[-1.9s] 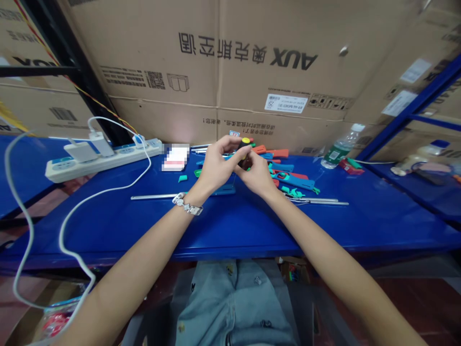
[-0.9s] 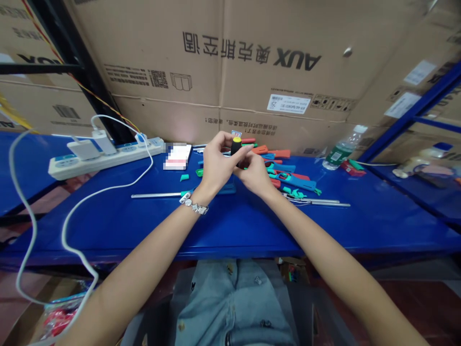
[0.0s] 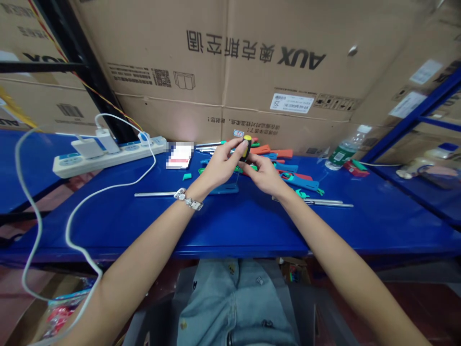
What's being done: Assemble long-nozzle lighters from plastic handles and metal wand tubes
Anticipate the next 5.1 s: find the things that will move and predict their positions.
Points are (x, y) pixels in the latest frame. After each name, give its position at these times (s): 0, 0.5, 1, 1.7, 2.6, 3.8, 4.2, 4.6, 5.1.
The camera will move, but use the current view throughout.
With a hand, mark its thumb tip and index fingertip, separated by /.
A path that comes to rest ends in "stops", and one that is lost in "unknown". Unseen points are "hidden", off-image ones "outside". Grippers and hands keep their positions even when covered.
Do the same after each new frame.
left hand: (255, 144)/(255, 146) (250, 142)/(255, 147) (253, 143)/(251, 143) (255, 142)/(253, 138) (254, 141)/(257, 144) (228, 194)/(226, 188) (233, 195)/(228, 191) stops
right hand: (235, 163)/(237, 165) (233, 163)/(234, 164) (231, 163)/(238, 166) (232, 165)/(240, 170) (234, 163)/(242, 164) (233, 166)/(230, 167) (226, 166)/(235, 165) (233, 163)/(232, 164) (233, 154)/(241, 161)

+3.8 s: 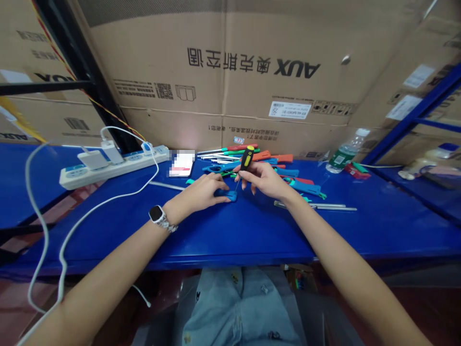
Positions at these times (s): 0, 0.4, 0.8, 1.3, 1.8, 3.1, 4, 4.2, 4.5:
black and yellow screwdriver: (244, 166) (245, 167) (245, 165) (248, 163) (241, 190) (249, 197) stops
blue long-nozzle lighter: (215, 194) (220, 198) (220, 197) (222, 197) (214, 201) (239, 153) (234, 155) stops
blue plastic handle shell: hidden hidden hidden hidden hidden (235, 166) (231, 170) (228, 171) (227, 171)
left hand: (231, 200)/(229, 193) (237, 200)/(231, 197) (237, 200)/(231, 197) (237, 202)/(232, 196) (211, 205)/(212, 196) (228, 156)/(229, 155) (222, 176)/(222, 164) (223, 178)/(222, 169) (224, 179)/(224, 169)
right hand: (236, 173)/(233, 173) (229, 173)/(237, 171) (236, 170)/(234, 170) (235, 161)/(243, 167) (239, 193)/(249, 194) (258, 153)/(254, 144) (240, 172)/(238, 170) (239, 174)/(239, 172) (236, 172)/(236, 171)

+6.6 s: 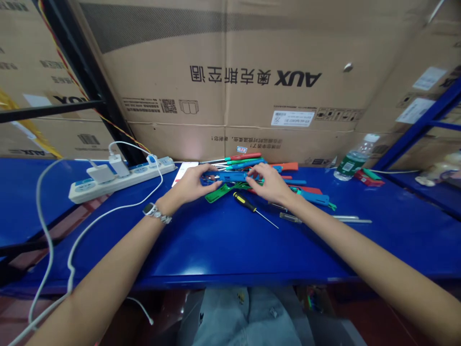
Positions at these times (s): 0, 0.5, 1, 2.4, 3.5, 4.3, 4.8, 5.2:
black and yellow screwdriver: (253, 209) (242, 195) (237, 185) hidden (237, 186) (241, 188) stops
blue plastic handle shell: (232, 176) (235, 220) stops
green plastic handle shell: (218, 193) (218, 193) (216, 178) (209, 172) (222, 178) stops
left hand: (221, 184)/(219, 175) (229, 227)/(227, 216) (231, 222)/(230, 211) (204, 173)/(208, 172) (212, 193)/(217, 192) (215, 189)/(220, 189) (217, 196)/(227, 191) (268, 198)/(273, 198)
right hand: (247, 180)/(249, 180) (245, 199)/(247, 198) (239, 189)/(242, 189) (214, 182)/(213, 181) (239, 199)/(227, 196) (252, 191)/(239, 188) (265, 196)/(250, 192) (301, 203)/(292, 201)

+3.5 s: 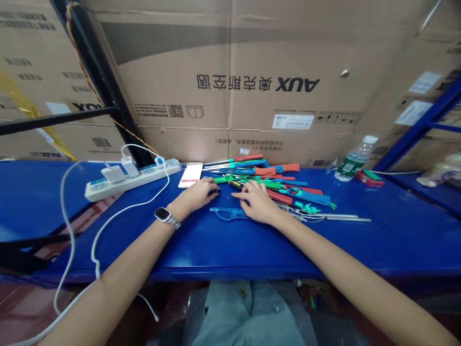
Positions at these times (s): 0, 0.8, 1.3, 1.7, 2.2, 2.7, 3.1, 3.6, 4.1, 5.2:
metal wand tube with wired gas tank: (340, 218) (340, 218) (340, 218) (340, 218) (344, 218) (280, 194) (274, 182) (270, 180) (259, 162) (247, 157)
metal wand tube with wired gas tank: (334, 215) (334, 215) (334, 215) (334, 215) (340, 214) (284, 199) (275, 189) (271, 188) (264, 176) (257, 175)
left hand: (216, 192)/(221, 192) (219, 189)/(224, 189) (221, 195)/(231, 191) (270, 198)/(274, 198) (289, 212)/(288, 210) (272, 182)/(268, 182) (263, 177)/(262, 177) (254, 188)/(259, 181) (245, 165)/(245, 171) (235, 171)/(235, 173)
right hand: (242, 199)/(230, 195) (254, 191)/(242, 188) (267, 195)/(253, 192) (301, 202)/(292, 200) (290, 211)/(291, 210) (296, 202)/(295, 206) (288, 186)/(285, 187) (278, 188)/(284, 190) (270, 166)/(274, 173) (252, 154)/(254, 158)

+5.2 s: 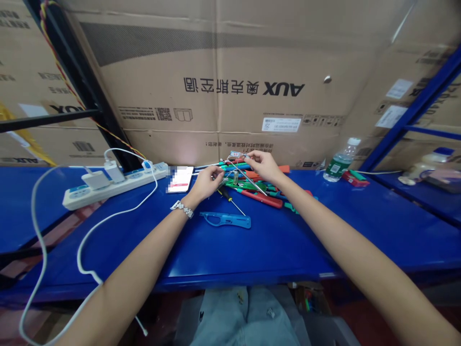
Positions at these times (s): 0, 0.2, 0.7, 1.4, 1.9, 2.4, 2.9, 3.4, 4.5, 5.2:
metal wand tube with wired gas tank: (236, 161) (237, 162) (240, 167) (240, 167) (239, 168) (236, 176) (227, 176) (233, 177) (234, 179) (234, 181)
metal wand tube with wired gas tank: (247, 178) (247, 178) (250, 177) (246, 179) (245, 179) (248, 188) (249, 189) (250, 190) hidden hidden
left hand: (224, 174)/(225, 176) (232, 180)/(234, 178) (230, 173)/(234, 174) (236, 168)/(237, 172) (231, 172)/(232, 177) (226, 174)/(229, 175) (220, 178)/(227, 177) (224, 185)/(225, 183) (230, 182)/(227, 181) (221, 186)/(223, 185)
right hand: (241, 157)/(243, 161) (239, 155)/(243, 160) (245, 161)/(246, 165) (242, 166)/(241, 165) (246, 169)/(248, 167) (248, 177)/(244, 172) (233, 184)/(231, 183) (240, 172)/(242, 167) (237, 182)/(241, 185) (241, 185)/(244, 187)

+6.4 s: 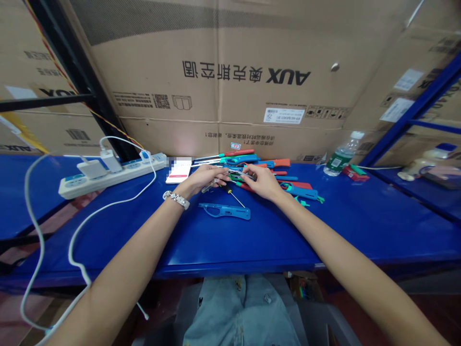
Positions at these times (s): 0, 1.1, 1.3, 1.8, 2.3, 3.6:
metal wand tube with wired gas tank: (235, 174) (235, 167) (231, 168) (232, 168) (221, 155) (205, 193)
left hand: (229, 170)/(229, 177) (234, 173)/(233, 169) (229, 173)/(230, 169) (236, 166)/(234, 169) (232, 160)/(223, 168) (213, 192)/(213, 195)
right hand: (242, 176)/(242, 177) (241, 171)/(243, 173) (242, 167)/(246, 170) (246, 170)/(240, 170) (240, 156)/(233, 128) (231, 212)/(229, 213)

